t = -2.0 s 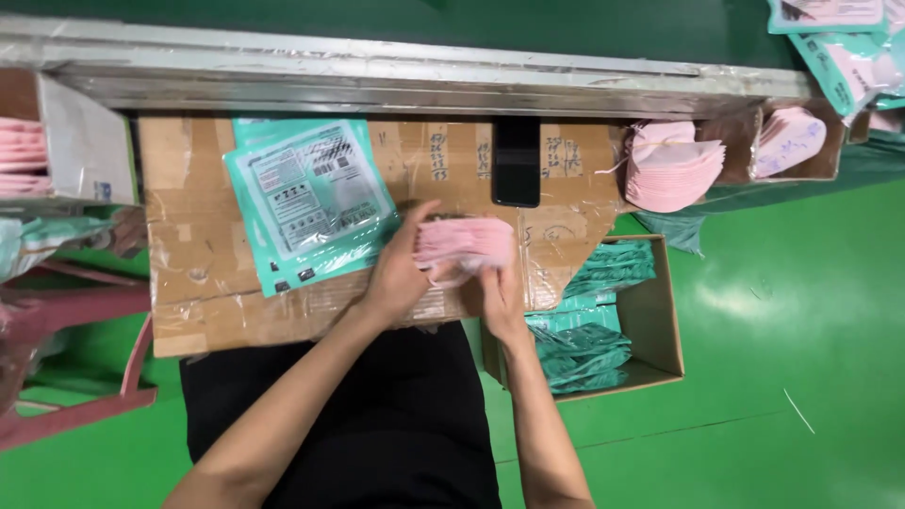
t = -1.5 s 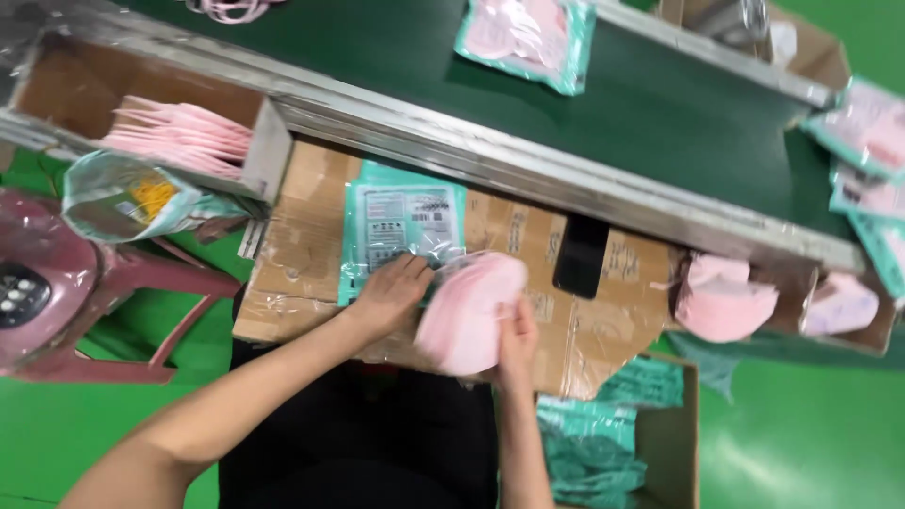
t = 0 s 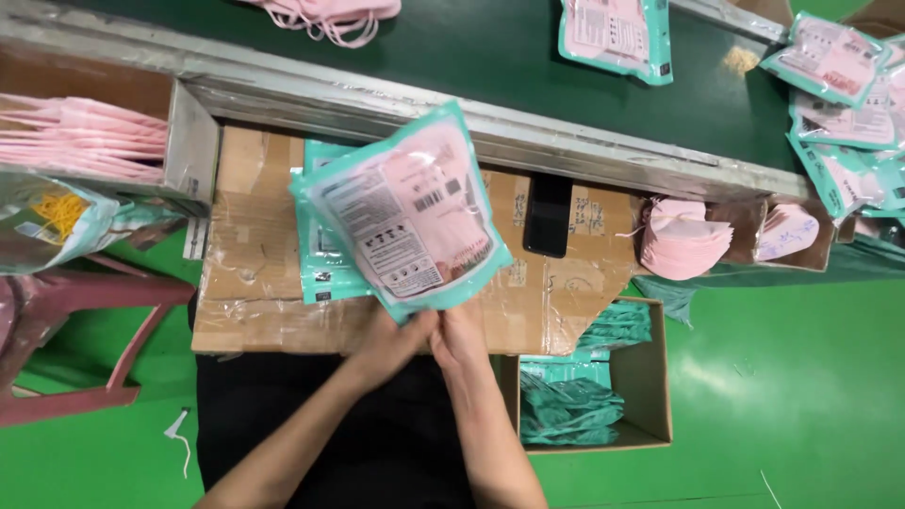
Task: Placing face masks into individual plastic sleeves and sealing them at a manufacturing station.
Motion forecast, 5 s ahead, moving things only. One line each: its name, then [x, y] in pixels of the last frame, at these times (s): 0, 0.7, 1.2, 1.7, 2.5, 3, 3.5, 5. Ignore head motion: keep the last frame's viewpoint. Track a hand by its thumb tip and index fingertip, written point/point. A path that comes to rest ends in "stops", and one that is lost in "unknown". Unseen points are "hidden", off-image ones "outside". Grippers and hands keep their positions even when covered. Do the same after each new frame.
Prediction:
stack of pink face masks: [428, 212] [408, 342] [381, 358] [393, 363] [415, 384] [411, 387] [421, 362] hidden
teal plastic mask sleeve: [406, 212] [406, 329] [365, 348] [378, 357] [413, 377] [415, 375] [428, 349] hidden
pile of teal plastic sleeves: [334, 233] [334, 233] [334, 233] [334, 233] [334, 233] [334, 233] [334, 233] [366, 220]
left hand: [432, 308]/[437, 291] [353, 317]/[351, 296] [348, 329]/[343, 316] [379, 356]/[372, 350] [406, 349]/[404, 342] [383, 342]/[381, 338] [382, 304]/[382, 294] [332, 237]/[301, 198]
right hand: [444, 266]/[436, 249] [474, 310]/[478, 288] [424, 340]/[432, 336] [410, 350]/[412, 345] [430, 354]/[442, 352] [436, 368]/[443, 356] [480, 368]/[473, 331] [411, 220]/[427, 189]

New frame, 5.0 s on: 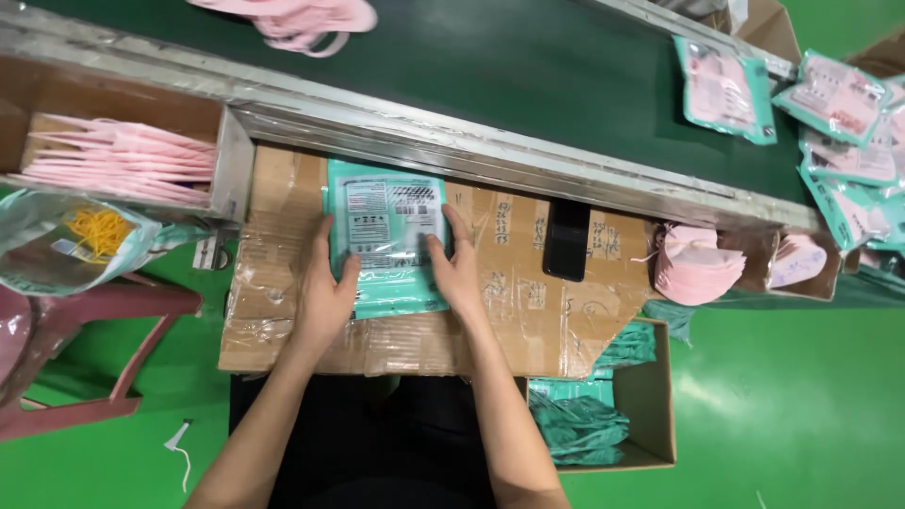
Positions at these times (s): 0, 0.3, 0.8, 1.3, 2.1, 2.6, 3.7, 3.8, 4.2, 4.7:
stack of pink face masks: [297, 17] [297, 17] [297, 17] [479, 133] [501, 295] [527, 297] [445, 298] [452, 287] [438, 273] [434, 251]
teal plastic mask sleeve: hidden hidden [380, 246] [380, 246] [380, 246] [400, 248] [429, 228] [429, 208] [404, 208] [442, 243]
left hand: [353, 254]/[323, 215] [355, 279]/[323, 235] [398, 146]/[360, 56] [493, 156]/[507, 134] [484, 331]/[475, 261] [419, 294]/[423, 276] [440, 285]/[446, 277] [444, 296]/[447, 287] [419, 276]/[407, 251] [468, 377]/[471, 366]
right hand: [430, 237]/[445, 206] [434, 248]/[444, 214] [454, 243]/[463, 221] [539, 260]/[588, 218] [479, 331]/[536, 267] [547, 299]/[548, 280] [454, 282]/[469, 270] [464, 277]/[477, 267] [457, 278]/[472, 256] [471, 294]/[468, 283]

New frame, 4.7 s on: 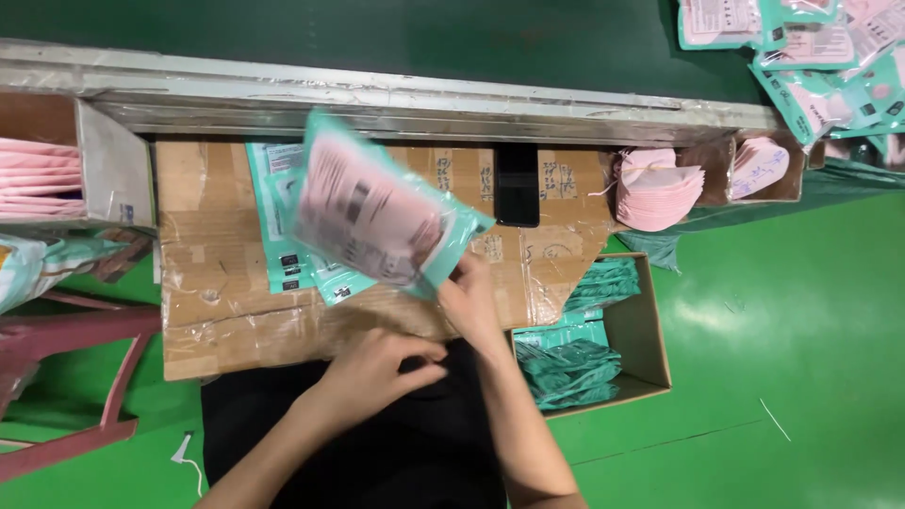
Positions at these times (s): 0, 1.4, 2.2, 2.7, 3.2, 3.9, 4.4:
stack of pink face masks: [379, 219] [387, 290] [328, 277] [791, 50] stops
teal plastic mask sleeve: [385, 209] [374, 282] [330, 258] [788, 49] stops
stack of pink face masks: outside outside outside outside [515, 273] [459, 296] [503, 272]
teal plastic mask sleeve: [339, 269] [339, 269] [339, 269] [339, 269] [339, 269] [339, 269] [347, 220]
left hand: [429, 347]/[432, 335] [363, 268]/[360, 259] [318, 229]/[326, 221] [315, 22]/outside [464, 254]/[482, 212] [451, 318]/[433, 250] [380, 285]/[383, 265]
right hand: [423, 259]/[420, 248] [429, 290]/[438, 285] [456, 286]/[457, 267] [756, 172]/[738, 140] [482, 256]/[495, 221] [448, 326]/[506, 251] [516, 275]/[512, 257]

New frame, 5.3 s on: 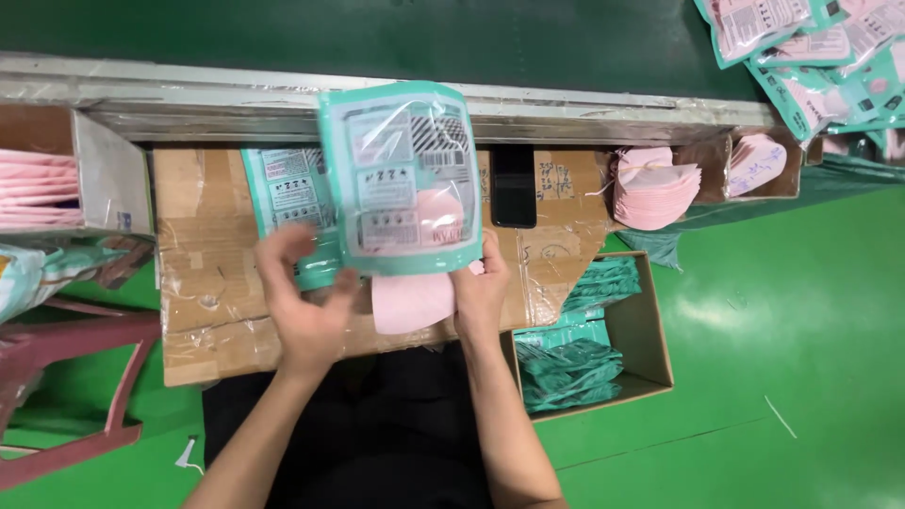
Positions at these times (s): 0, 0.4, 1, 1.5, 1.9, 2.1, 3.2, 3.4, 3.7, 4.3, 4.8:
stack of pink face masks: [421, 269] [373, 231] [375, 266] [377, 306] [378, 297] [381, 296] [773, 86] hidden hidden hidden hidden
teal plastic mask sleeve: [402, 177] [289, 183] [377, 273] [387, 285] [372, 285] [375, 285] [765, 87] outside hidden hidden hidden
stack of pink face masks: [195, 7] [195, 7] [195, 7] [195, 7] [195, 7] [195, 7] [195, 7] outside [441, 193] [446, 281] [445, 251]
left hand: [364, 266]/[346, 239] [359, 248]/[347, 232] [394, 273]/[392, 239] [325, 250]/[327, 247] [348, 259]/[349, 251] [360, 269]/[362, 260] [293, 67]/outside [253, 18]/outside [449, 208]/[459, 200] [446, 305]/[416, 226] [342, 249]/[342, 232]
right hand: [434, 251]/[446, 238] [415, 267]/[407, 250] [421, 283]/[424, 259] [450, 269]/[456, 272] [412, 288]/[419, 278] [409, 289]/[415, 284] [748, 184]/[734, 166] [629, 183]/[623, 159] [469, 242]/[503, 176] [430, 304]/[483, 228] [467, 247]/[465, 232]

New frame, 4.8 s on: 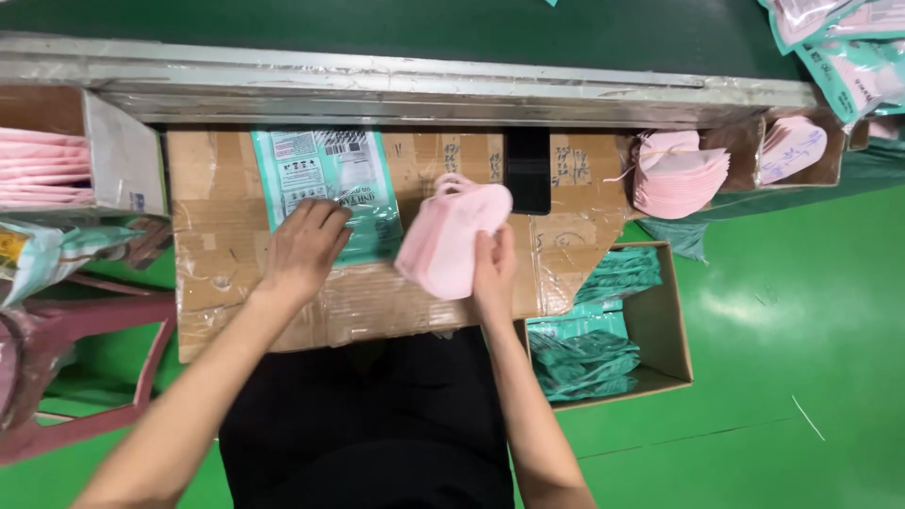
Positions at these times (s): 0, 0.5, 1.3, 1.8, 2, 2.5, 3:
stack of pink face masks: [452, 238] [382, 260] [384, 229] [401, 218] [413, 261] [417, 295] [433, 275]
teal plastic mask sleeve: [328, 191] [331, 180] [306, 180] [421, 212] [441, 244] [442, 271] [450, 255]
left hand: [349, 235]/[349, 218] [341, 237]/[350, 213] [360, 253]/[342, 223] [436, 316]/[440, 292] [416, 255]/[418, 222] [368, 249]/[367, 246] [400, 249]/[405, 245]
right hand: [477, 234]/[475, 218] [397, 242]/[399, 239] [403, 254]/[405, 233] [448, 256]/[453, 239] [445, 266]/[458, 243] [479, 251]/[482, 252] [448, 283]/[455, 268]

